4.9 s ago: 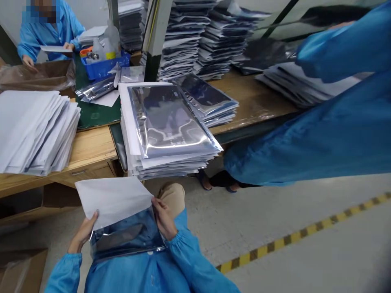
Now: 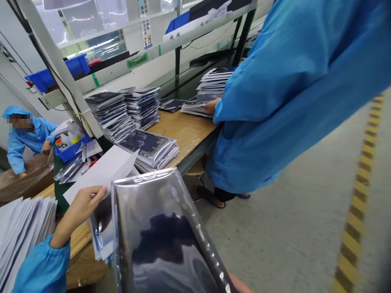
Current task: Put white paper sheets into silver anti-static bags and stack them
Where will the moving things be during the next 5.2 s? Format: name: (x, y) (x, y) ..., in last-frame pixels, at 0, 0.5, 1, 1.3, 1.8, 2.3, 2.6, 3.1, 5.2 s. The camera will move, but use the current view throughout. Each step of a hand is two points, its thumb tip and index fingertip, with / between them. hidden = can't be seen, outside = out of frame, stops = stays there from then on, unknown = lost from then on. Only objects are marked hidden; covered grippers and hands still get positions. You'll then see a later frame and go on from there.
silver anti-static bag: hidden hidden (148, 223) (134, 222) (131, 231) outside outside hidden hidden
white paper sleeve: (103, 174) (104, 177) (103, 189) (86, 200) (77, 228) outside outside outside (9, 224)
left hand: (106, 189)/(101, 203) (109, 197)/(110, 195) (92, 229)/(88, 221) (88, 246)/(89, 255) outside outside outside outside (82, 229)/(84, 228)

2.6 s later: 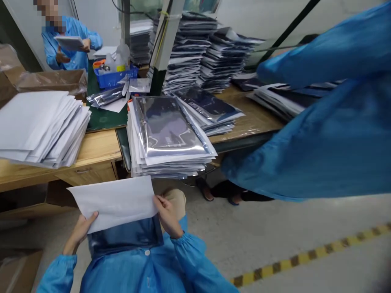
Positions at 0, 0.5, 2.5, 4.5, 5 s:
white paper sleeve: (116, 203) (129, 225) (29, 121) stops
white paper sleeve: hidden hidden hidden (166, 103) (191, 87)
left hand: (98, 211)/(97, 208) (111, 235)/(111, 235) (126, 130)/(124, 131) (180, 122)/(174, 123) (180, 120)/(184, 120)
right hand: (156, 197)/(149, 197) (162, 229)/(159, 228) (222, 153)/(216, 150) unknown

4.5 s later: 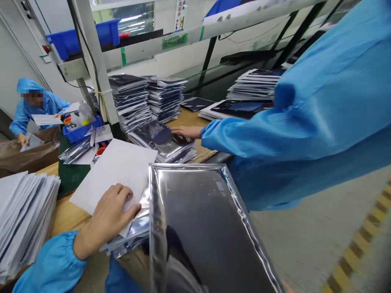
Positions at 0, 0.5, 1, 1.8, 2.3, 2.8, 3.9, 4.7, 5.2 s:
silver anti-static bag: hidden hidden hidden (152, 233) outside outside hidden hidden hidden
white paper sleeve: (116, 179) (134, 171) (123, 192) (63, 257) outside outside hidden outside outside
left hand: (132, 197)/(129, 196) (126, 204)/(132, 200) (111, 235)/(107, 242) outside/(64, 273) outside outside unknown

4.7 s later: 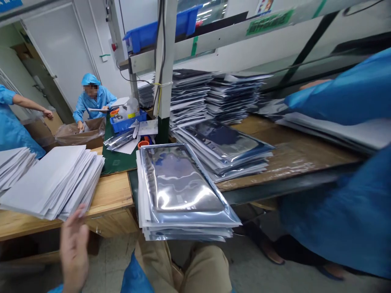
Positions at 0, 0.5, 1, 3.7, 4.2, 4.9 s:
silver anti-static bag: (182, 183) (182, 183) (180, 178) (200, 220) (166, 268) outside
white paper sleeve: hidden hidden hidden (149, 171) (130, 208) (107, 252)
left hand: (87, 219)/(80, 208) (144, 182)/(142, 185) (146, 180)/(142, 182) (136, 211)/(135, 218) (141, 246)/(144, 249) (88, 281)/(88, 266)

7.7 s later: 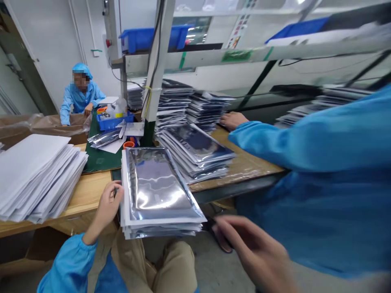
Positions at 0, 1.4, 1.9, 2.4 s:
silver anti-static bag: (159, 182) hidden hidden (208, 251)
white paper sleeve: hidden (109, 85) (143, 160) (147, 164)
left hand: (122, 187)/(123, 192) (112, 122)/(103, 118) (165, 174)/(154, 182) (145, 191)/(161, 177)

